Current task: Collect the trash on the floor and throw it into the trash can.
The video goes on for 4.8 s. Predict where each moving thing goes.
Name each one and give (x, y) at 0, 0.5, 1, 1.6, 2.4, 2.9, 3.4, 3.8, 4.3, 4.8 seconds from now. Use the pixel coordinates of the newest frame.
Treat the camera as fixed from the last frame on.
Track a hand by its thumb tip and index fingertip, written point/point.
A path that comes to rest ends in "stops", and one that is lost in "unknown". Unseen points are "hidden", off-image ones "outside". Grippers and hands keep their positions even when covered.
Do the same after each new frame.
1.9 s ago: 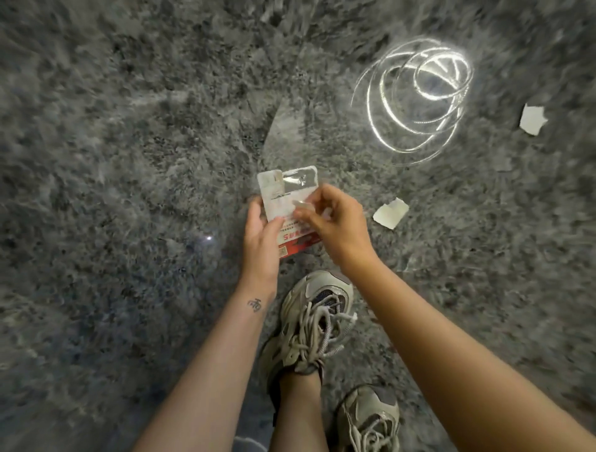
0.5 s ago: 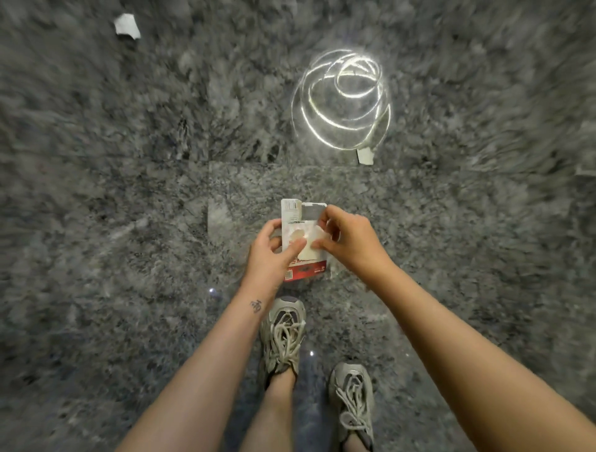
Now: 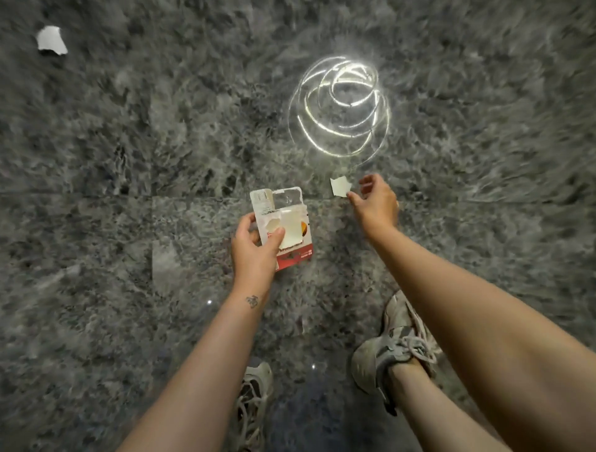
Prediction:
red and white blister package: (282, 227) (306, 219) outside outside outside outside outside outside outside outside
white paper scrap: (341, 186) (355, 186) outside hidden hidden hidden hidden hidden hidden hidden
left hand: (281, 229)/(269, 211) (306, 221)/(295, 205) outside outside outside outside outside outside outside outside
right hand: (348, 189)/(360, 184) (347, 194)/(364, 187) outside outside outside outside outside outside outside outside

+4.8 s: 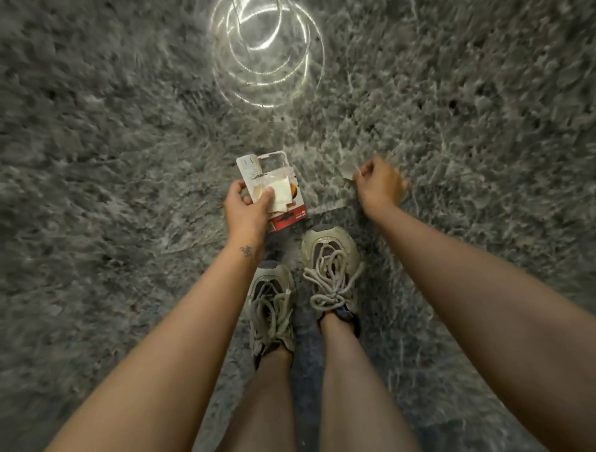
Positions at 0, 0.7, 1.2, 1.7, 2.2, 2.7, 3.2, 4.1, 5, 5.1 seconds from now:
red and white blister package: (272, 190) (147, 1) hidden hidden hidden outside outside outside outside outside
white paper scrap: (349, 170) (258, 51) hidden hidden hidden hidden hidden hidden hidden hidden
left hand: (268, 190)/(257, 178) outside unknown

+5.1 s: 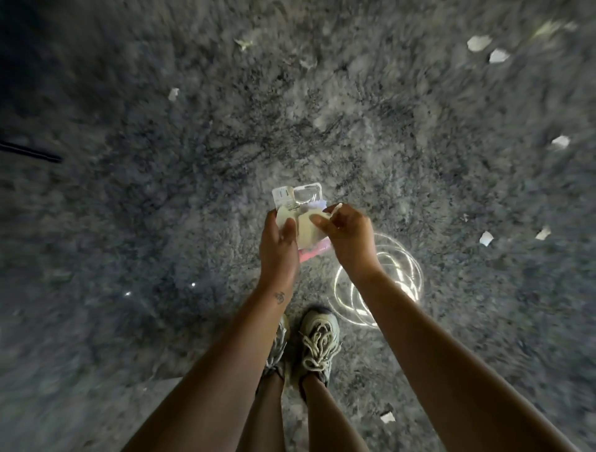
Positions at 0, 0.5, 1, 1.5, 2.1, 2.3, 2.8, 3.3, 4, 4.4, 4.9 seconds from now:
red and white blister package: (301, 220) (242, 109) outside outside (128, 77) (140, 58) (194, 23) outside (228, 7) outside outside
tiny white paper scrap: (173, 94) (173, 94) (173, 94) (173, 94) (174, 100) (185, 62) (245, 47) hidden hidden hidden hidden
left hand: (288, 219)/(290, 206) (232, 110)/(240, 96) outside outside (126, 85)/(114, 75) (136, 66)/(126, 57) (186, 30)/(185, 19) (195, 3)/outside (220, 10)/(216, 0) outside outside
right hand: (311, 217)/(324, 228) (238, 120)/(257, 115) outside (177, 20)/(183, 18) (173, 94)/(170, 92) (182, 60)/(185, 57) (242, 46)/(246, 43) (247, 37)/(253, 37) (305, 65)/(308, 67) outside outside

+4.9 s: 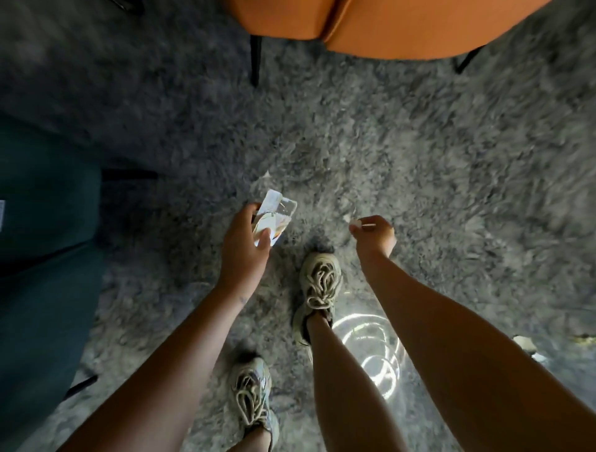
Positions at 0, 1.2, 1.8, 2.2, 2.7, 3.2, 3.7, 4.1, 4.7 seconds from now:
red and white blister package: (274, 217) outside outside outside outside outside outside outside outside
white paper scrap: (524, 343) (524, 343) (524, 343) (524, 343) (524, 343) (527, 343) (563, 354) (577, 333) outside
white paper scrap: (539, 357) (539, 357) (539, 357) (539, 357) (539, 357) (539, 357) (567, 362) (579, 341) hidden
crumpled yellow strip: (584, 340) (584, 340) (584, 340) (584, 340) (584, 340) (584, 340) (584, 340) (588, 339) outside
left hand: (263, 233)/(260, 211) outside outside outside outside outside outside outside outside
right hand: (352, 227)/(358, 225) outside outside outside (570, 370)/(566, 373) (532, 349)/(526, 350) (560, 358)/(571, 366) (581, 338)/(582, 345) outside

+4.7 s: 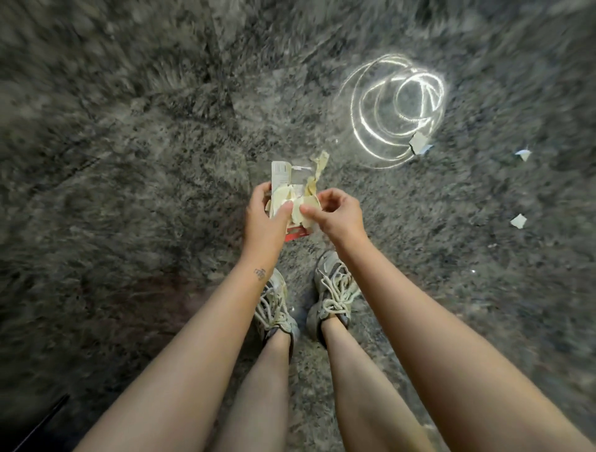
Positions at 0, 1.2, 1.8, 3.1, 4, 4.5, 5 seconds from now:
red and white blister package: (292, 199) (557, 110) (413, 107) (511, 112) (537, 166) outside outside
crumpled yellow strip: (316, 177) (563, 83) (413, 84) (521, 95) (549, 152) outside outside
white paper scrap: (420, 143) hidden (422, 139) (548, 147) (527, 222) outside outside
small white paper scrap: (518, 221) (518, 221) (518, 221) (518, 221) (517, 218) outside outside
left hand: (288, 202)/(280, 182) (563, 113)/(556, 96) (416, 106)/(408, 97) (513, 112)/(512, 102) (541, 165)/(538, 155) outside outside
right hand: (299, 210)/(315, 203) (546, 124)/(555, 119) (415, 143)/(424, 138) (540, 148)/(533, 154) (517, 216)/(518, 219) outside outside

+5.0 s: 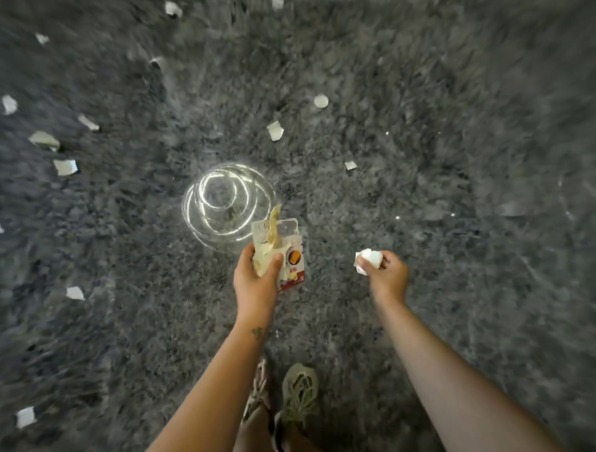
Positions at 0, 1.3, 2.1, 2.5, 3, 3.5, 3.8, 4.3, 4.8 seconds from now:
red and white blister package: (279, 253) (277, 134) (256, 130) (267, 115) (275, 109) (275, 36) outside outside outside
crumpled yellow strip: (274, 226) (274, 122) (251, 118) (261, 104) (271, 97) (268, 24) outside outside outside
white paper scrap: (372, 258) (350, 165) hidden hidden hidden hidden hidden hidden hidden
curved white paper cup piece: (275, 130) (275, 130) (275, 134) (296, 108) (311, 107) (310, 56) outside outside (272, 0)
round white paper cup bottom: (321, 101) (321, 101) (321, 101) (321, 101) (317, 97) (318, 47) outside outside outside
left hand: (279, 252)/(272, 241) (278, 134)/(273, 131) (257, 128)/(252, 127) (267, 114)/(262, 113) (276, 108)/(270, 106) (274, 36)/(266, 31) outside outside outside
right hand: (356, 259)/(366, 256) (345, 166)/(350, 166) (272, 135)/(274, 127) (296, 105)/(302, 102) (311, 102)/(317, 97) (312, 50)/(320, 46) outside outside outside

